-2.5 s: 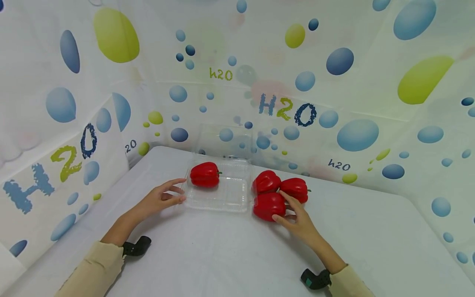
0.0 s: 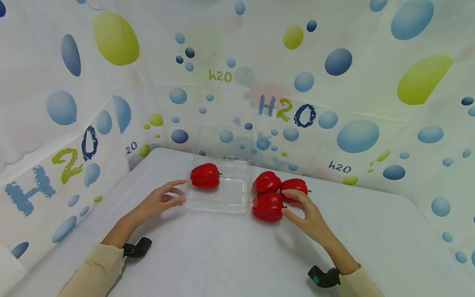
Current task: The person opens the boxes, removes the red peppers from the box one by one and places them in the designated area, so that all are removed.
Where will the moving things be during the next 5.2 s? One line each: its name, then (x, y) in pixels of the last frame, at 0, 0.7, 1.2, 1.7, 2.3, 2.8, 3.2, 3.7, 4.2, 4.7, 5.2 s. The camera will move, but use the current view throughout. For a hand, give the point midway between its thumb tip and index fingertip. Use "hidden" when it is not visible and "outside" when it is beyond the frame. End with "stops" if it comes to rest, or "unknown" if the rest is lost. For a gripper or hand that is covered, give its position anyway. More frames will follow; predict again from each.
right hand: (277, 203) (271, 203) (265, 202) (257, 204) (243, 204) (232, 203) (229, 199) (225, 196) (223, 195) (220, 195) (218, 193)

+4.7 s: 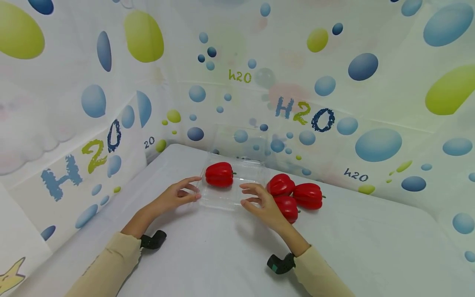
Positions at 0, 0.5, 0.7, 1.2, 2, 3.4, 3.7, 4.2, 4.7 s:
right hand: (235, 194) (233, 193) (232, 192) (230, 189) (228, 184) (223, 177) stops

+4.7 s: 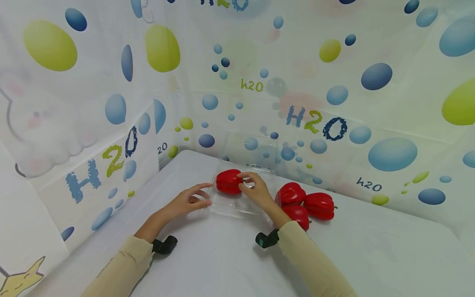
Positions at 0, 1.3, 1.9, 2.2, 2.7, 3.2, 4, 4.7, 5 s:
red bell pepper: (230, 181) (230, 183) (230, 183) (231, 184) (231, 185) (231, 188) (233, 190) (240, 188) (241, 189)
right hand: (233, 181) (231, 184) (231, 185) (231, 185) (232, 186) (231, 189) (234, 190) (241, 189) (244, 189)

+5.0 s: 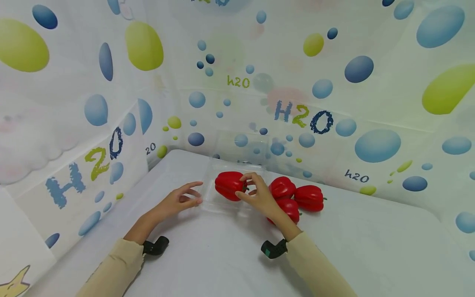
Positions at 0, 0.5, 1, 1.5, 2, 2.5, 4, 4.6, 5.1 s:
red bell pepper: (231, 186) (236, 186) (241, 188) (246, 188) (250, 188) (257, 188) (280, 187) (293, 188) (303, 192)
right hand: (233, 186) (239, 187) (245, 190) (251, 191) (255, 191) (262, 191) (286, 192) (299, 192) (309, 195)

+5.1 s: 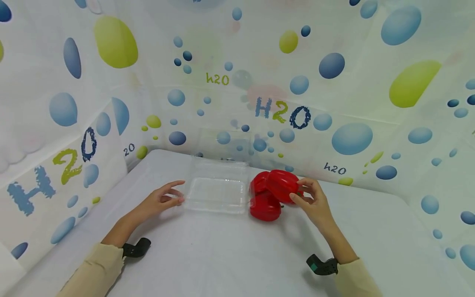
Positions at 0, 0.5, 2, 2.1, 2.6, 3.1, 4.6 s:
red bell pepper: (283, 186) (289, 188) (300, 202) (301, 204) (301, 207) (300, 212) (297, 211)
right hand: (289, 188) (295, 191) (307, 205) (307, 206) (307, 208) stops

